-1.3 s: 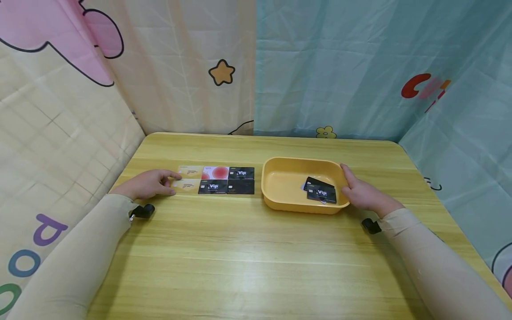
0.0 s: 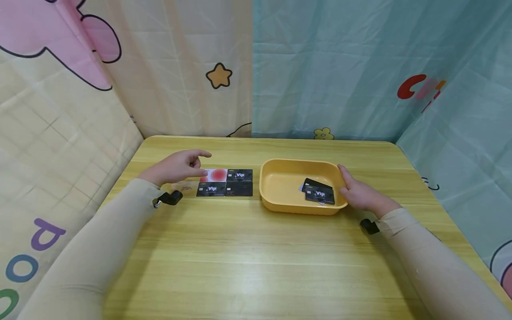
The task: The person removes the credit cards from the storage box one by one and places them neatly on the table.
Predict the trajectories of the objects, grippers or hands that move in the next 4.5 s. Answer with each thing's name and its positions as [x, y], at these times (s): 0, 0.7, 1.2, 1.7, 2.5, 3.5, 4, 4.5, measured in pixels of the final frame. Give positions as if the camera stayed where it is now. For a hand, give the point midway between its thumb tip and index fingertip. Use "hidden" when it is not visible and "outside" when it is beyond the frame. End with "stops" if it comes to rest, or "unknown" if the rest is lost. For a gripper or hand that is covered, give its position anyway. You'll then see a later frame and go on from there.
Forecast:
left hand: [207, 166] [251, 165] [279, 166] [302, 172] [314, 182] [310, 194] stops

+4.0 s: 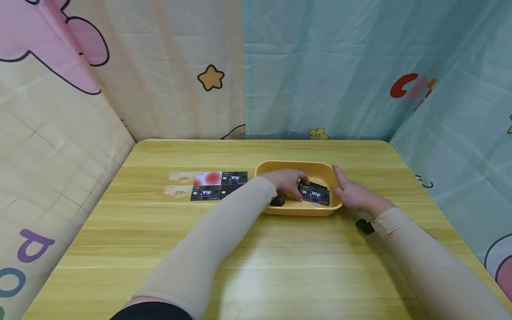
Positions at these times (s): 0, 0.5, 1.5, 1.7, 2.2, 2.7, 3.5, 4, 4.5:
black VIP card: [314, 195] [314, 195] [313, 193] [313, 193] [314, 192] [314, 192] [315, 180] [300, 163] [256, 168]
left hand: [305, 194] [305, 194] [304, 193] [304, 193] [304, 192] [305, 190] [304, 177] [287, 162] [242, 169]

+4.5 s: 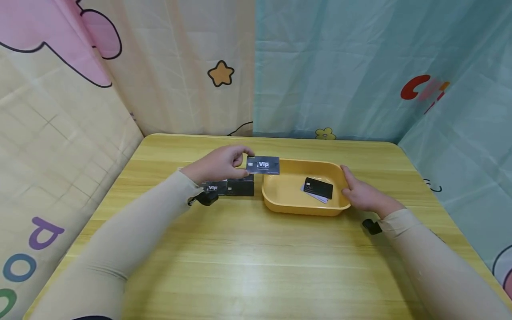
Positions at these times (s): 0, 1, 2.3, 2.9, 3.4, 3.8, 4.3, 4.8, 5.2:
black VIP card: [263, 165] [240, 204] stops
left hand: [249, 166] [227, 204] [228, 209] [228, 209] [229, 209] [228, 209] [228, 208] [229, 203] [239, 178]

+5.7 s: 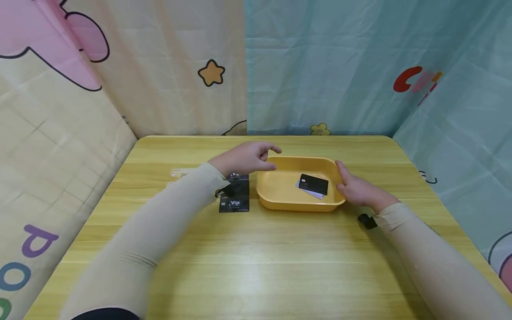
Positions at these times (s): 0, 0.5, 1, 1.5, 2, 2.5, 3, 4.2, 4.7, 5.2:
left hand: [278, 161] [303, 165] [308, 177] [303, 181] [303, 183] [303, 183] [303, 183] [303, 183] [305, 182] [305, 179]

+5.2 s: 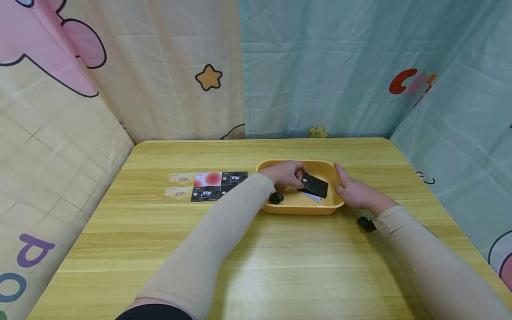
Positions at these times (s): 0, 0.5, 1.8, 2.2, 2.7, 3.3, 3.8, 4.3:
plain black chip card: [314, 185] [315, 184] [308, 170] [303, 169] [296, 166] [288, 164] [279, 162] [268, 163]
left hand: [304, 181] [305, 179] [297, 165] [292, 164] [284, 161] [275, 160] [267, 158] [255, 160]

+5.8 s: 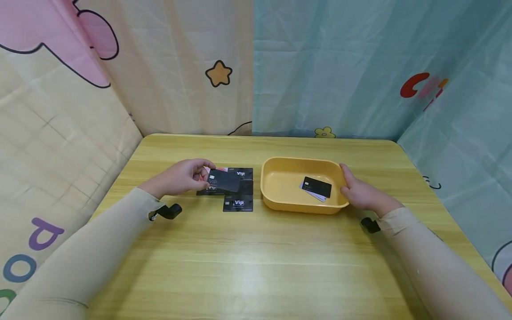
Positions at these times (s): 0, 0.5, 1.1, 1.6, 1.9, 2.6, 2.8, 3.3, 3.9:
plain black chip card: [224, 180] [208, 192] [207, 199] [209, 201] stops
left hand: [209, 178] [193, 192] [193, 198] [193, 203] stops

